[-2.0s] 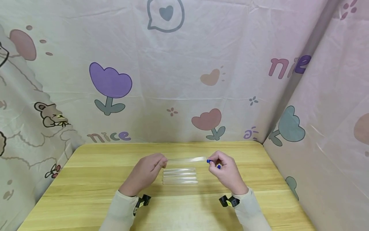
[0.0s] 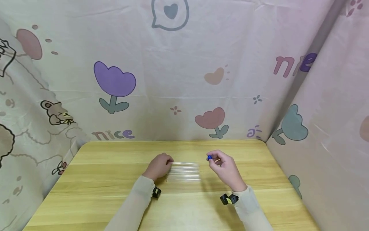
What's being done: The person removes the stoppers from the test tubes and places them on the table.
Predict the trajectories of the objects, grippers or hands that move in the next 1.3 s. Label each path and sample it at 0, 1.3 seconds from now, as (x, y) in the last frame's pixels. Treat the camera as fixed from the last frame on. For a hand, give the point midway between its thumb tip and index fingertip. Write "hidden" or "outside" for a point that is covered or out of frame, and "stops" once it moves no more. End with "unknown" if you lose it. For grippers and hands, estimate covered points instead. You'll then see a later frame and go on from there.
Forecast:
blue stopper: (209, 157) (228, 178)
right hand: (204, 160) (221, 182)

